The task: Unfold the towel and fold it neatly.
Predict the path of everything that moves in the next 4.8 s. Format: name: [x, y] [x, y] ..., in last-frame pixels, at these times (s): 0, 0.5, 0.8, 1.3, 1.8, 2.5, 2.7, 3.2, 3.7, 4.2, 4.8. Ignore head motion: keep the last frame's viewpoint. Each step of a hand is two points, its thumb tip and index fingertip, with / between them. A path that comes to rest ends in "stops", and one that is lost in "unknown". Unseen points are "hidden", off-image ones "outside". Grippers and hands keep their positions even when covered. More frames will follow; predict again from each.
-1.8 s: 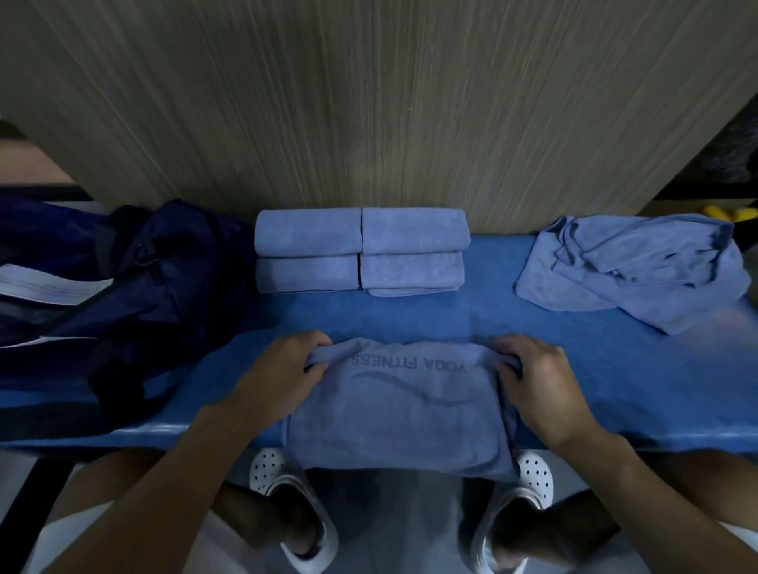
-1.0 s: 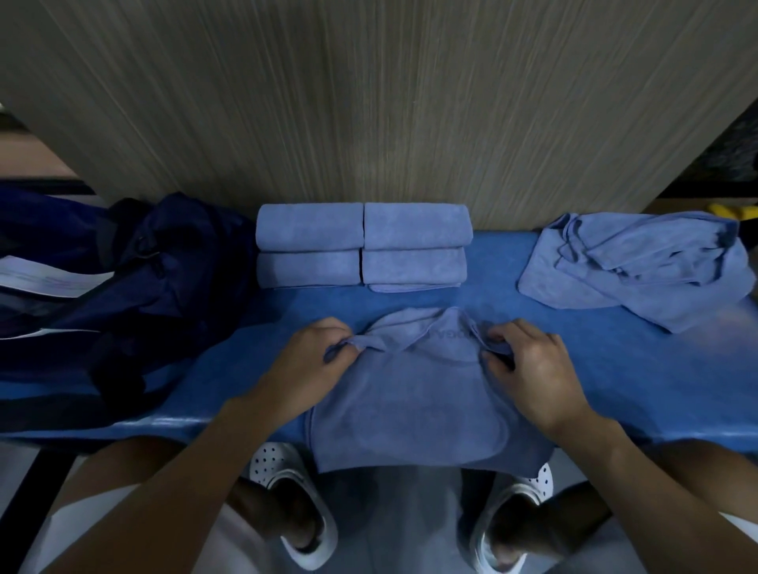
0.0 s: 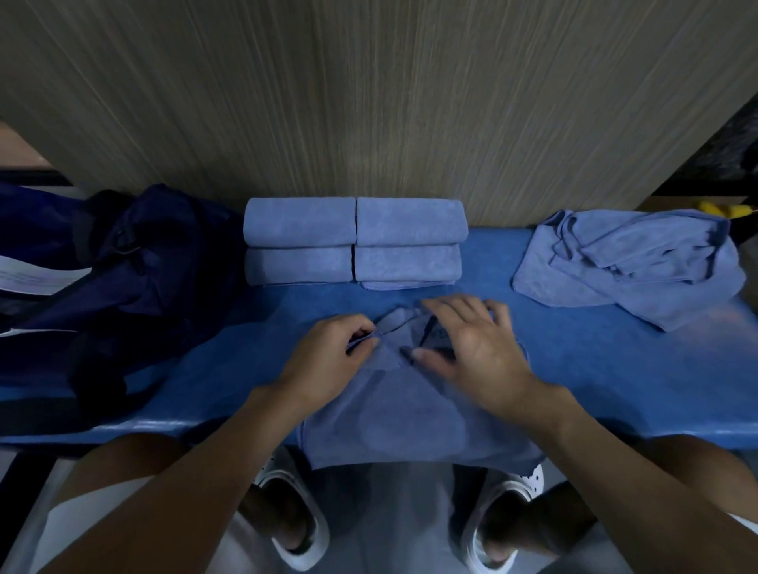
blue Yoga Fitness towel: [415, 396] [400, 401] [399, 401] [400, 399] [400, 396] [415, 389] [417, 389] [419, 389] [415, 387] [406, 396] [439, 353]
left hand: [376, 338]/[376, 339] [333, 332]/[307, 365] [332, 340]/[311, 370] [333, 343]/[333, 323] [337, 309]/[347, 317] [326, 313]/[330, 316] [325, 312]/[331, 318] [334, 307]/[306, 333] [300, 287]/[292, 310] [230, 247]/[229, 246] [165, 199]/[143, 193]
right hand: [415, 353]/[424, 306] [378, 368]/[380, 314] [371, 367]/[378, 295] [393, 356]/[391, 347] [362, 307]/[370, 320] [480, 329]/[492, 320] [496, 331]/[502, 326] [517, 333]/[512, 330] [534, 320]/[538, 322] [606, 295]/[616, 310] [746, 225]/outside

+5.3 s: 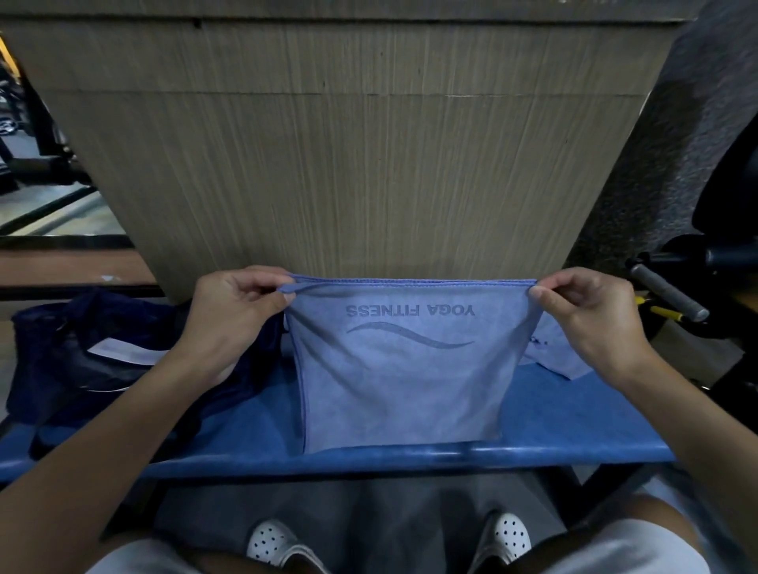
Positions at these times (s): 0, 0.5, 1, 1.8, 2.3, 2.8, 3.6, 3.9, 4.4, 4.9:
blue Yoga Fitness towel: [405, 361] [412, 336] [420, 333] [418, 344] [415, 319] [408, 430] [405, 407] stops
left hand: [291, 294]/[299, 283] [283, 262]/[294, 261] [294, 260]/[295, 250] [303, 265]/[313, 259] [303, 310]/[311, 309] [310, 456]/[315, 460] [329, 367]/[332, 371] [330, 371]/[330, 368] [386, 407]/[392, 382] [393, 406]/[395, 381]
right hand: [532, 287]/[535, 291] [542, 264]/[544, 270] [548, 246]/[551, 252] [544, 256]/[539, 266] [531, 311]/[525, 321] [516, 462]/[517, 472] [475, 368]/[472, 371] [468, 365]/[474, 359] [473, 380]/[479, 361] [470, 402]/[479, 378]

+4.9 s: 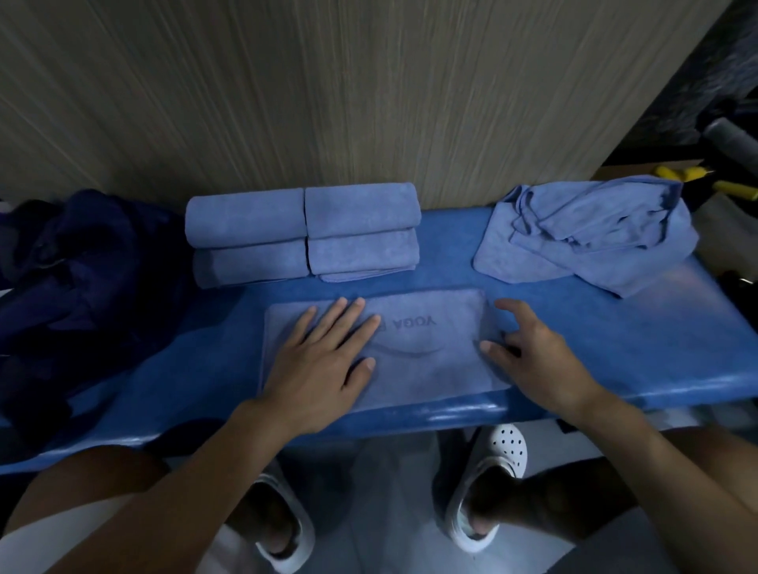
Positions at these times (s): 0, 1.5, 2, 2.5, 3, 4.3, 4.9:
blue Yoga Fitness towel: [388, 352] [396, 353] [372, 356] [377, 366] [387, 386] [403, 371] [410, 365]
left hand: [368, 355]/[372, 313] [364, 345]/[363, 304] [316, 347]/[308, 301] [314, 371]/[292, 343] [378, 403]/[379, 344] [379, 309]/[370, 299] [361, 289]/[356, 283]
right hand: [481, 341]/[494, 304] [442, 336]/[455, 298] [390, 351]/[399, 317] [433, 367]/[452, 339] [427, 378]/[431, 339] [438, 323]/[464, 315] [452, 295]/[460, 291]

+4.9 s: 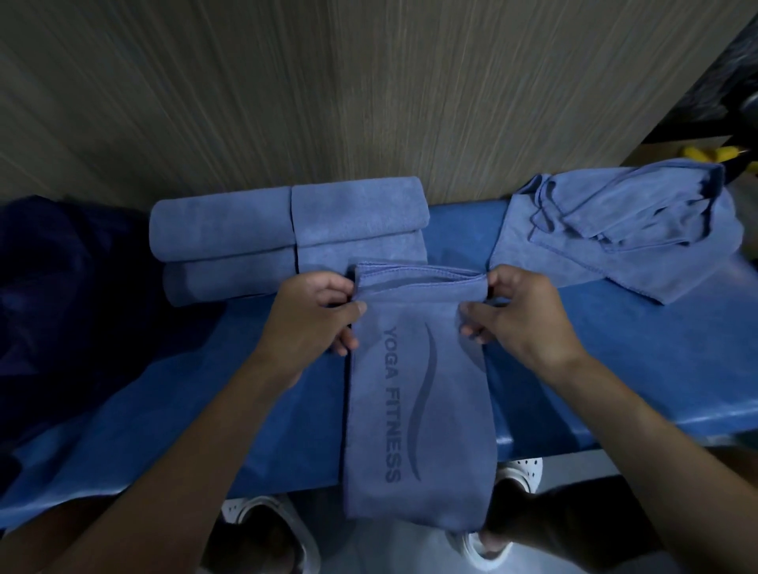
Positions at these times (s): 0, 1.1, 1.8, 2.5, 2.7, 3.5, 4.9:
blue Yoga Fitness towel: [420, 393] [424, 404] [425, 404] [421, 371] [423, 380] [424, 390] [424, 375]
left hand: [361, 305]/[355, 298] [358, 349]/[368, 346] [380, 354]/[376, 299] [368, 323]/[374, 292] [363, 340]/[373, 316] [393, 365]/[388, 320] [399, 398]/[414, 349]
right hand: [466, 307]/[477, 304] [482, 341]/[472, 336] [455, 345]/[465, 276] [457, 316]/[465, 296] [463, 334]/[471, 313] [459, 359]/[460, 297] [456, 396]/[462, 334]

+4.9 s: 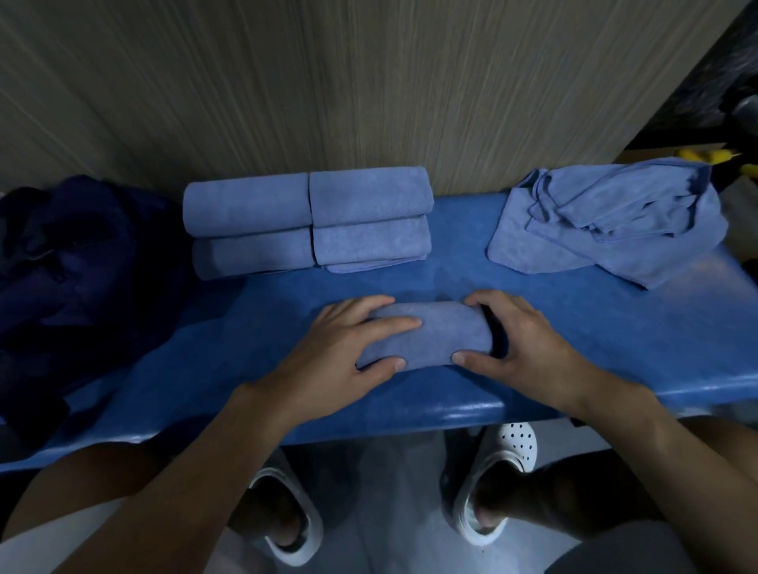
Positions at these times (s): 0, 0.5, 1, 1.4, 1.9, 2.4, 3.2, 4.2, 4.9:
blue Yoga Fitness towel: [424, 336] [330, 311] [261, 299] [252, 296] [249, 296] [258, 297] stops
blue Yoga Fitness towel: [622, 204] [622, 204] [622, 204] [622, 204] [622, 204] [622, 204] [620, 208] [593, 212] [544, 261]
left hand: [402, 358]/[416, 317] [296, 336]/[307, 301] [259, 364]/[266, 318] [254, 368]/[263, 311] [250, 338]/[260, 308] [542, 217]/[529, 220] [581, 192]/[574, 198] [599, 241]/[579, 255] [521, 273]/[498, 296]
right hand: [452, 359]/[460, 307] [345, 334]/[363, 291] [294, 305]/[319, 281] [285, 306]/[301, 268] [304, 300]/[311, 271] [618, 248]/[615, 252] [701, 223]/[698, 226] [650, 245]/[655, 246] [646, 266]/[644, 274]

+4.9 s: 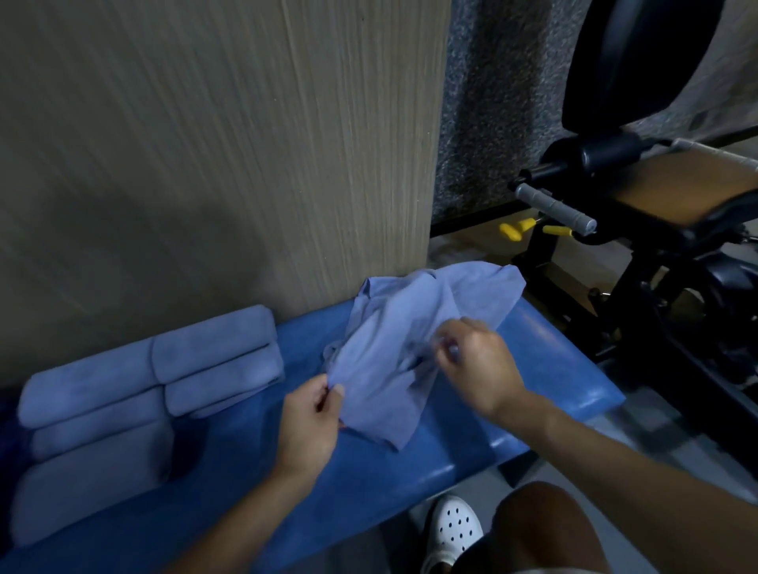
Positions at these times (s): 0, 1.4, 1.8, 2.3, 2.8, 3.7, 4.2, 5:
blue Yoga Fitness towel: [388, 353] [378, 381] [376, 385] [363, 355] [376, 341] [400, 275] [410, 297] [428, 320]
left hand: [342, 380]/[339, 403] [275, 402]/[281, 409] [293, 417]/[286, 444] [196, 306]/[212, 327] [80, 228]/[99, 269] [200, 163]/[212, 173] [214, 177]/[191, 169] [269, 336]/[278, 335]
right hand: [440, 346]/[443, 352] [458, 395]/[482, 399] [448, 381]/[469, 391] [494, 263]/[515, 289] [548, 222]/[561, 203] [597, 184]/[591, 153] [625, 173]/[638, 188] [603, 314]/[603, 319]

